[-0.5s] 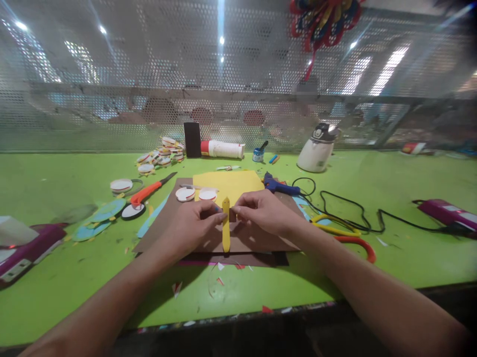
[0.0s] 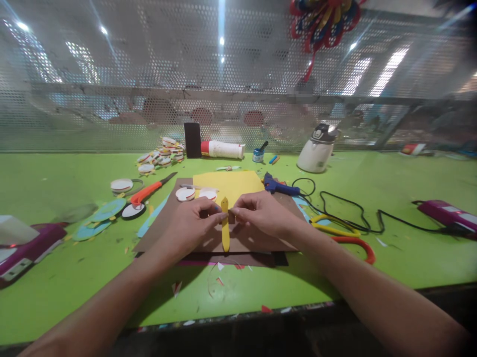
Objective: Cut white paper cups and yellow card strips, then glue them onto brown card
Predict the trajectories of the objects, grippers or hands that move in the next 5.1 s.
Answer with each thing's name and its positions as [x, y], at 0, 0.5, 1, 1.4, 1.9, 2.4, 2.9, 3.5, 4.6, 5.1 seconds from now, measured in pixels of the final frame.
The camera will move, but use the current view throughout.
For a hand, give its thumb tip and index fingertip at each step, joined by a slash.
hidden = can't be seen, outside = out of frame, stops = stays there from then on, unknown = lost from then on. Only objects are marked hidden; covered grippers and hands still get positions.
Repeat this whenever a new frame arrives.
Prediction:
pointed yellow card strip: [225, 225] [224, 224] [225, 224] [225, 224] [225, 223] [227, 220] [221, 207] stops
small brown card strip: [230, 215] [229, 216] [229, 217] [229, 217] [230, 217] [231, 216] [224, 203] stops
left hand: [225, 214]/[219, 223] [222, 212]/[217, 221] [224, 210]/[220, 219] [224, 211]/[221, 217] [224, 206]/[219, 213] [230, 213]/[225, 227] [218, 200]/[217, 216] [215, 200]/[218, 217] [215, 200]/[213, 218] [217, 200]/[217, 214]
right hand: [233, 212]/[234, 221] [233, 213]/[234, 222] [234, 214]/[234, 225] [233, 214]/[234, 225] [233, 213]/[234, 224] [236, 210]/[239, 220] [219, 220]/[228, 229] stops

